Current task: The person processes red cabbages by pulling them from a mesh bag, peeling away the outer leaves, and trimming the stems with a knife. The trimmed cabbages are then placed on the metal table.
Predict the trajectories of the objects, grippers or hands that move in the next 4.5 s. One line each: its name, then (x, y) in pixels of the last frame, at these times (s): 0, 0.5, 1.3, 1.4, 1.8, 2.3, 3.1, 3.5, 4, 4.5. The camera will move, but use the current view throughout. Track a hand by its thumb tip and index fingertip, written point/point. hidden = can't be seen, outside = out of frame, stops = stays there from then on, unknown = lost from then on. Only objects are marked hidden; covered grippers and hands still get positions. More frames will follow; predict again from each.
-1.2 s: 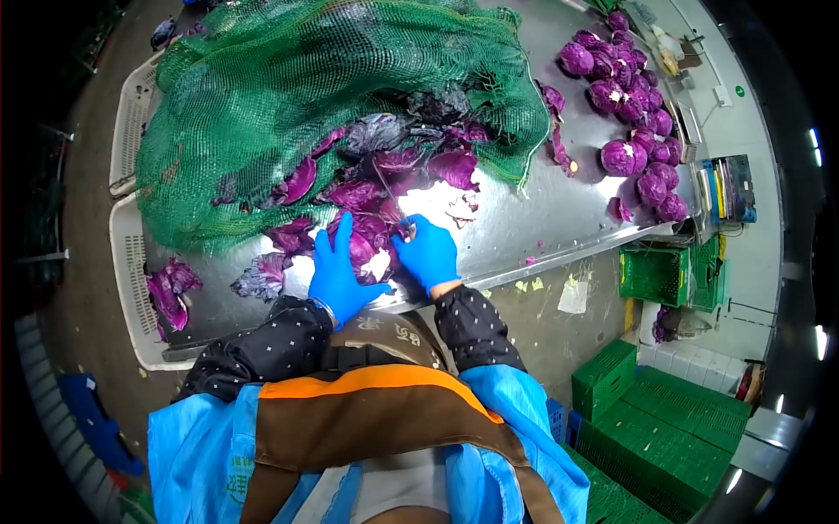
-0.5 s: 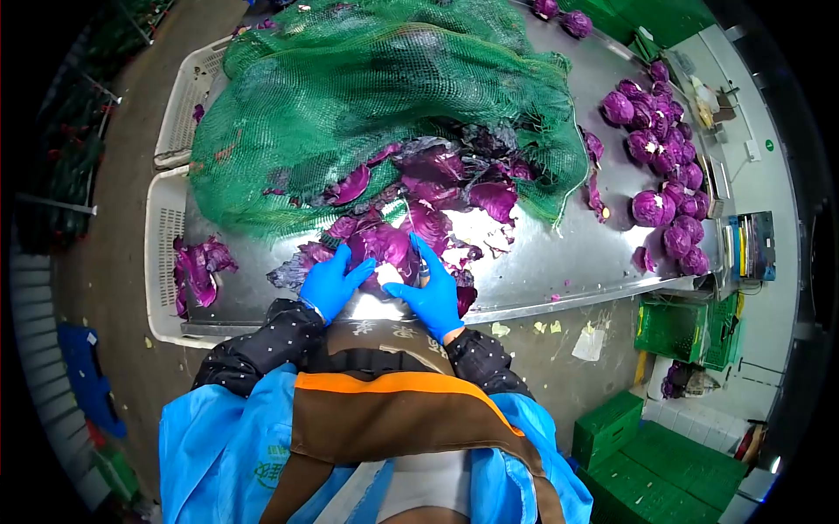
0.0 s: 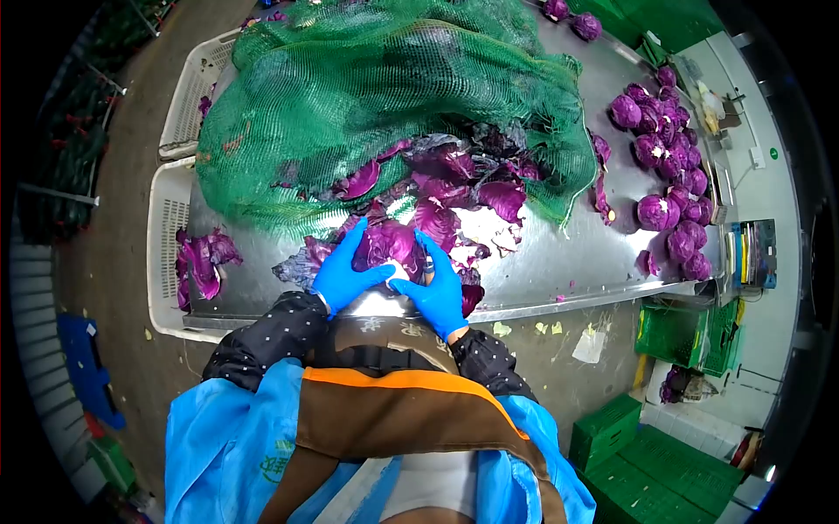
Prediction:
red cabbage head: (388, 254) (386, 257) (397, 257) (397, 257) (396, 256) (361, 247) (412, 253) (415, 252) (414, 256) (365, 258)
curved trimming knife: (426, 262) (430, 260) (407, 257) (411, 260) (414, 229) (426, 242) (438, 206) (443, 231) (452, 226) (433, 218)
small purple cabbage leaf: (359, 246) (340, 227) (304, 223) stops
dark purple cabbage leaf: hidden hidden hidden hidden hidden (406, 263) (459, 183) (468, 196) stops
large purple cabbage leaf: hidden hidden hidden hidden hidden hidden hidden hidden (461, 276) (441, 282)
left hand: (381, 262)/(359, 218) (335, 229)/(327, 226) (411, 292)/(367, 223) (410, 294)/(370, 223) (409, 296)/(374, 224) (370, 276)/(346, 212) (410, 293)/(416, 222) (410, 292)/(422, 225) (403, 294)/(423, 232) (369, 300)/(350, 221)
right hand: (393, 283)/(421, 235) (394, 286)/(418, 237) (426, 281)/(438, 248) (424, 284)/(435, 250) (417, 257)/(433, 232) (430, 263)/(437, 260) (431, 244)/(436, 224) (413, 264)/(444, 218) (457, 244)/(459, 233) (410, 266)/(437, 224)

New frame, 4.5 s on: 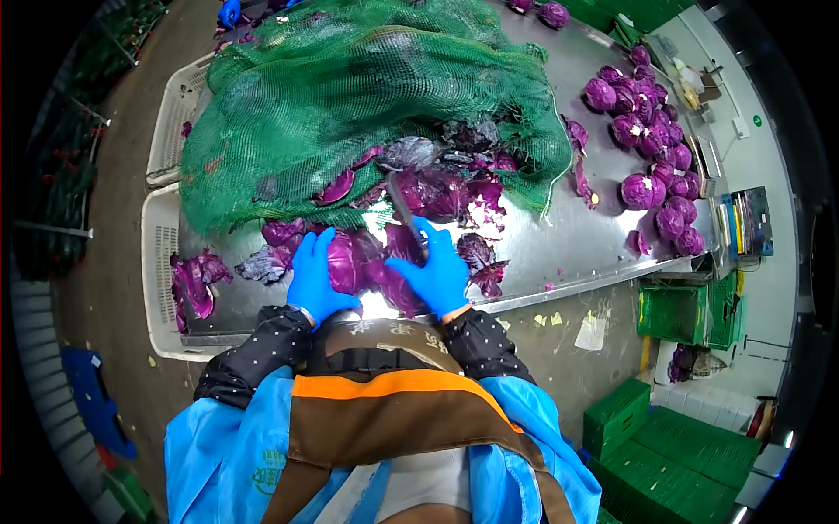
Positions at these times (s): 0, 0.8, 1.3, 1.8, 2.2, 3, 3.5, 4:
red cabbage head: (346, 263) (334, 280) (338, 284) (340, 282) (307, 266) (338, 280) (343, 282) (383, 258)
curved trimming knife: (408, 217) (387, 225) (372, 231) (361, 221) (406, 222) (388, 203) (394, 217) (427, 244)
glossy purple cabbage leaf: hidden (357, 245) (350, 241) (351, 241) (391, 268) (416, 292) stops
left hand: (355, 304)/(329, 229) (343, 312)/(323, 249) (346, 316)/(333, 261) (345, 314)/(335, 260) (305, 287)/(292, 249) (327, 299)/(322, 249) (302, 288)/(359, 254) (397, 289)/(361, 225)
right hand: (390, 266)/(413, 224) (377, 266)/(392, 238) (365, 269)/(371, 252) (372, 251)/(374, 243) (401, 264)/(417, 239) (407, 242)/(412, 235) (372, 282)/(368, 239) (413, 258)/(426, 231)

